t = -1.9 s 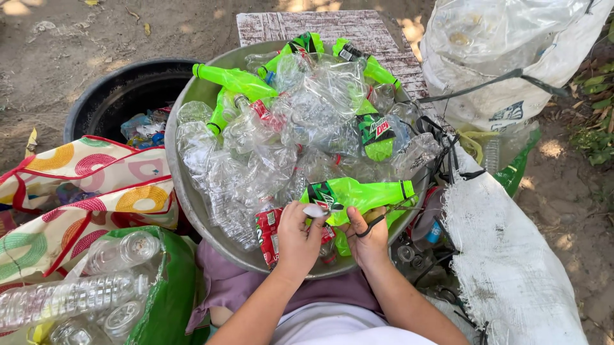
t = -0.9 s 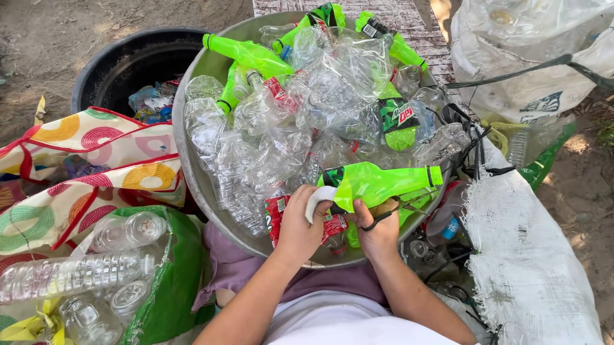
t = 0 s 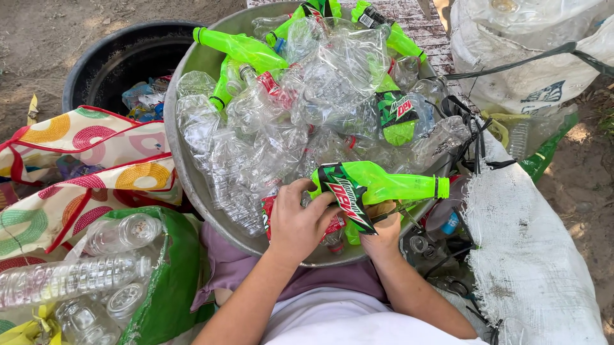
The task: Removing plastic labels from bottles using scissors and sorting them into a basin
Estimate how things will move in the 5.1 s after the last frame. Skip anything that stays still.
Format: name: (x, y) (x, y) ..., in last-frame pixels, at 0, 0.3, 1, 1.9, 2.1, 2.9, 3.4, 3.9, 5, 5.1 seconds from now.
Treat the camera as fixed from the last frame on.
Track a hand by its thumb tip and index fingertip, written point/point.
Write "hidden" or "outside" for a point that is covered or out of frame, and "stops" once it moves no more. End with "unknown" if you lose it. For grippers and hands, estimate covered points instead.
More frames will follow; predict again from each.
green plastic soda bottle: (379, 184) (379, 184) (375, 187) (362, 183) (358, 183) (362, 183) (358, 184) (353, 181) (387, 161) (390, 160)
Mountain Dew label: (343, 196) (336, 192) (347, 209) (305, 189) (298, 189) (293, 186) (292, 189) (288, 186) (323, 213) (311, 202)
black-handled scissors: (395, 210) (393, 207) (393, 208) (392, 204) (389, 204) (392, 210) (388, 214) (382, 217) (384, 222) (386, 223)
left hand: (341, 202)/(334, 197) (324, 200)/(322, 194) (343, 213)/(320, 176) (300, 190)/(300, 186) (302, 190)/(303, 187) (313, 199)/(315, 192) (312, 198)/(317, 194) (305, 192)/(309, 197) (345, 199)/(342, 205) (349, 207)/(341, 203)
right hand: (348, 211)/(367, 188) (352, 205)/(364, 189) (352, 205)/(371, 188) (356, 201)/(370, 191) (354, 201)/(368, 191) (355, 205)/(370, 195) (352, 206)/(369, 194) (353, 206)/(368, 196) (340, 216)/(362, 186) (338, 228)/(366, 189)

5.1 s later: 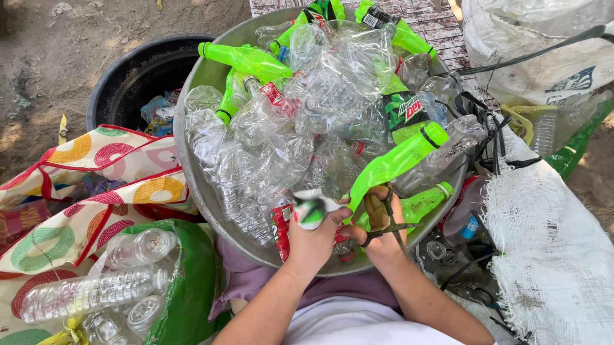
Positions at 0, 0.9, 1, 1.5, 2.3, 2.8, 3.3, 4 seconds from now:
green plastic soda bottle: (393, 163) (384, 176) (379, 175) (373, 174) (351, 180) (351, 181) (366, 179) (383, 125)
Mountain Dew label: (315, 209) (333, 201) (334, 200) (348, 214) (364, 250) (323, 222) (314, 200) (351, 155)
black-handled scissors: (392, 227) (410, 228) (408, 225) (397, 223) (392, 235) (401, 213) (413, 205) (435, 174)
left hand: (353, 213)/(345, 209) (367, 220)/(363, 221) (369, 221)/(363, 222) (387, 227)/(372, 214) (362, 237)/(342, 236) (339, 231)/(339, 215) (309, 198)/(313, 204) (365, 169)/(355, 175)
right hand: (344, 234)/(371, 193) (367, 240)/(387, 193) (368, 241)/(382, 196) (368, 232)/(382, 198) (381, 229)/(372, 209) (363, 226)/(357, 222) (382, 211)/(392, 184) (401, 164)/(417, 148)

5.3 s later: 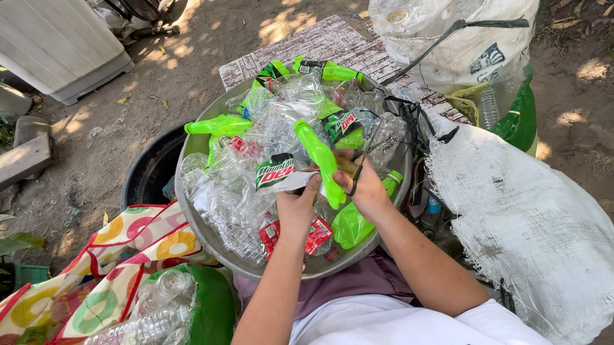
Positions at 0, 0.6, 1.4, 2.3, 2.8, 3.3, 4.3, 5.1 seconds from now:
green plastic soda bottle: (320, 161) (334, 234) stops
Mountain Dew label: (280, 174) (274, 156) (90, 175) (120, 174) (151, 191) hidden hidden hidden
black-handled scissors: (363, 158) (352, 151) (203, 99) (104, 150) (114, 173) (89, 154) (345, 165) (327, 180)
left hand: (321, 178)/(318, 171) (312, 171)/(304, 161) (75, 174)/(80, 161) (127, 175)/(122, 179) (142, 184)/(130, 185) (105, 161)/(95, 157) (306, 164)/(286, 144) (308, 181)/(292, 163)
right hand: (332, 172)/(341, 152) (317, 173)/(335, 139) (195, 140)/(198, 116) (127, 165)/(130, 162) (139, 169)/(137, 160) (96, 169)/(104, 150) (323, 177)/(335, 156) (314, 192)/(313, 167)

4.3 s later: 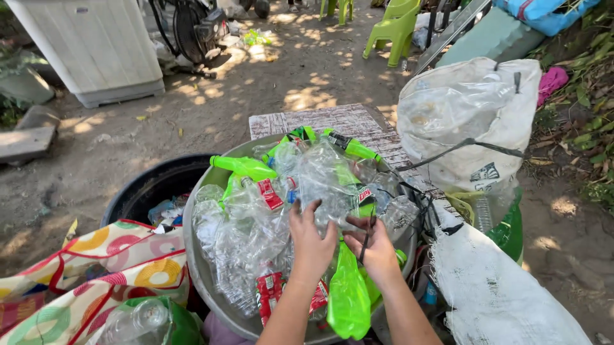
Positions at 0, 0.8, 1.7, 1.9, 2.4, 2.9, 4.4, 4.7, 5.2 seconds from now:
black-handled scissors: (367, 233) (350, 242) (337, 255) (336, 256) (338, 259) (356, 241) (388, 280) (381, 285) (375, 299)
small clear bottle with red Coca-Cola label: (319, 297) (319, 297) hidden hidden hidden hidden (316, 302) (316, 308) (292, 252)
left hand: (335, 223)/(320, 201) (329, 239)/(318, 219) (333, 254)/(329, 229) (332, 256)/(328, 231) (335, 256)/(328, 230) (330, 247)/(331, 223) (318, 313)/(308, 270) (316, 302)/(308, 275) (289, 259)/(278, 243)
right hand: (345, 239)/(358, 222) (335, 252)/(339, 228) (329, 258)/(331, 241) (329, 260)/(330, 242) (331, 261)/(331, 243) (337, 249)/(341, 236) (366, 291)/(371, 271) (360, 298)/(364, 277) (350, 333)/(343, 304)

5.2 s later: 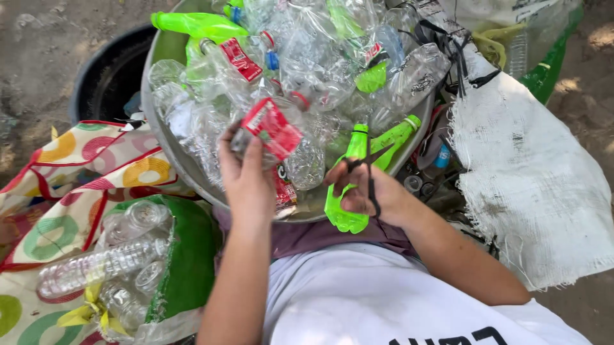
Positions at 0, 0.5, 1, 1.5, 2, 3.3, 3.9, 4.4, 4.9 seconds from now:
black-handled scissors: (367, 168) (379, 164) (350, 226) (344, 223) (348, 216) (350, 223) (346, 219) (345, 205) (348, 207)
small clear bottle with red Coca-Cola label: (272, 129) (306, 150) (295, 155) (301, 157) (304, 158) (297, 156) (295, 161) (313, 163) (308, 159)
left hand: (258, 138)/(242, 121) (320, 175)/(306, 155) (309, 187)/(284, 151) (294, 189)/(281, 160) (299, 190)/(287, 161) (293, 194)/(279, 170) (282, 190)/(274, 163) (304, 192)/(295, 167) (292, 189)/(294, 160)
right hand: (340, 206)/(332, 177) (343, 187)/(352, 158) (337, 259)/(347, 253) (328, 259)/(348, 251) (334, 248)/(351, 245) (342, 254)/(363, 247) (340, 253)/(361, 244) (336, 239)/(357, 237) (338, 241)/(359, 239)

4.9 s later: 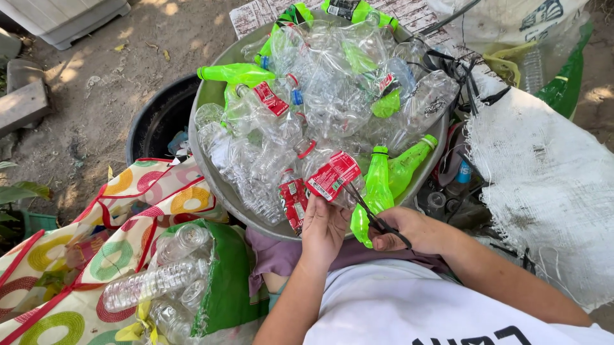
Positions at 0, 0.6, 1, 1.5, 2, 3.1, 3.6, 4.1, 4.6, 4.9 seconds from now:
black-handled scissors: (371, 217) (369, 221) (373, 230) (369, 233) (369, 235) (369, 239) (369, 237) (375, 209) (395, 184) (394, 180)
small clear bottle with red Coca-Cola label: (332, 175) (329, 173) (321, 172) (316, 177) (315, 182) (310, 182) (314, 180) (334, 187) (355, 179) (358, 179)
left hand: (319, 202)/(320, 176) (319, 201)/(322, 181) (323, 202)/(312, 173) (334, 211)/(307, 174) (337, 211)/(302, 176) (340, 207)/(300, 180) (340, 204)/(309, 177) (354, 213)/(325, 191) (355, 212)/(341, 196) (359, 211)/(348, 196)
right hand: (364, 249)/(384, 247) (366, 254)/(386, 249) (370, 261)/(388, 256) (374, 269)/(387, 261) (370, 264)/(384, 258) (366, 270)/(383, 264) (365, 270)/(384, 260) (362, 240)/(380, 231) (363, 202)/(369, 176) (359, 201)/(371, 169)

